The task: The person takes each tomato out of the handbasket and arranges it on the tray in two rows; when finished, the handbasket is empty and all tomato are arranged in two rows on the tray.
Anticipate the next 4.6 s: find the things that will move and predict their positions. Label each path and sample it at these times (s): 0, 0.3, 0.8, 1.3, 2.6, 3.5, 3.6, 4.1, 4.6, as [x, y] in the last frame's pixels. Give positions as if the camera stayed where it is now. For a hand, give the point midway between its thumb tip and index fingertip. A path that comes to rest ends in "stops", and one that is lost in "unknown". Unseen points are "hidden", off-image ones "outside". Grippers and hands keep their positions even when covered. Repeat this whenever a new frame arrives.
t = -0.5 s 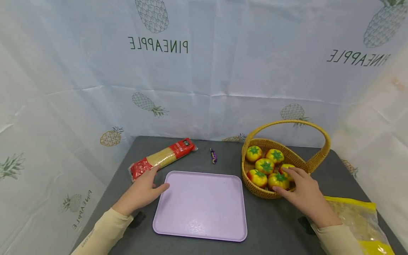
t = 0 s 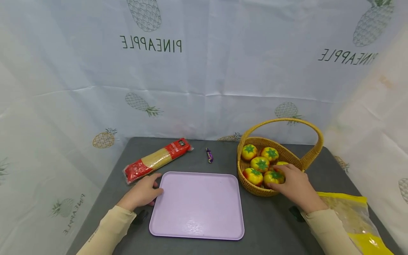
yellow-red tomato: [273, 179] [273, 179] [272, 179] [273, 175] [198, 172] [177, 180] stops
right hand: [272, 178] [272, 179] [271, 179] [271, 175] [193, 175] [171, 182] stops

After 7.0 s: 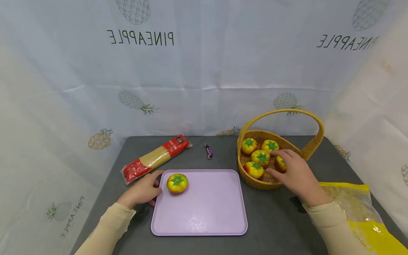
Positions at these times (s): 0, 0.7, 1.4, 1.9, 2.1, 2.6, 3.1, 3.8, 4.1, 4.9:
yellow-red tomato: [281, 164] [285, 161] [283, 163] [284, 161] [281, 159] [245, 161] [209, 173] [202, 181] stops
right hand: [271, 164] [283, 162] [284, 163] [284, 162] [280, 160] [245, 163] [207, 175] [199, 184] stops

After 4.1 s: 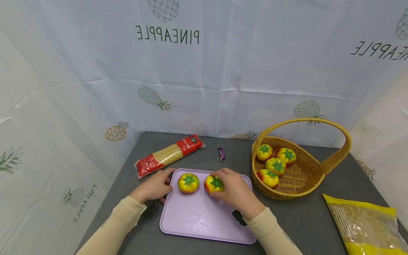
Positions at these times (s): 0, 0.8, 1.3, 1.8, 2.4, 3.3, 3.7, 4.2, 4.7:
right hand: [211, 187] [210, 187] [208, 186] [209, 186] [210, 185] [239, 172] [280, 159] [287, 152] [288, 154]

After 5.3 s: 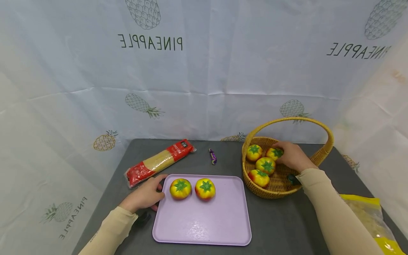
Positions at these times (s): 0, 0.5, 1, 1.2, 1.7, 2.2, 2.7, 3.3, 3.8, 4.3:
yellow-red tomato: [275, 154] [274, 154] [276, 153] [277, 150] [274, 152] [249, 168] [230, 183] [229, 187] [228, 190] [228, 190]
right hand: [276, 155] [275, 154] [276, 152] [278, 150] [273, 154] [249, 171] [229, 187] [228, 191] [227, 194] [227, 194]

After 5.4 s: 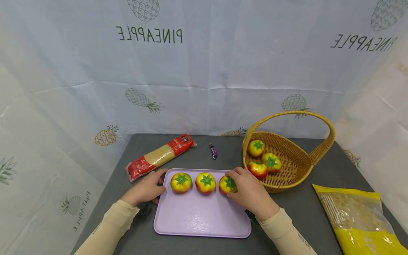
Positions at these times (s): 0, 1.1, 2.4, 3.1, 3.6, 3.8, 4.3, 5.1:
yellow-red tomato: [272, 162] [272, 162] [271, 162] [275, 157] [257, 164] [243, 169] [205, 187] [180, 205]
right hand: [227, 189] [275, 160] [269, 163] [274, 158] [258, 164] [243, 171] [204, 188] [177, 208]

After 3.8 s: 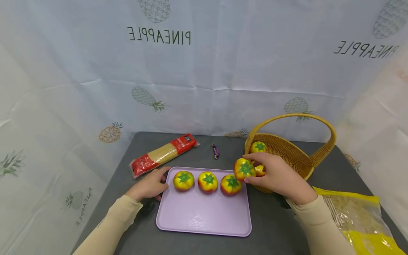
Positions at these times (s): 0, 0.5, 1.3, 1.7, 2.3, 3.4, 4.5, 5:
yellow-red tomato: [245, 169] [208, 185] [182, 203] stops
right hand: [245, 171] [206, 187] [179, 206] [177, 207] [176, 209] [177, 207] [201, 192] [261, 166]

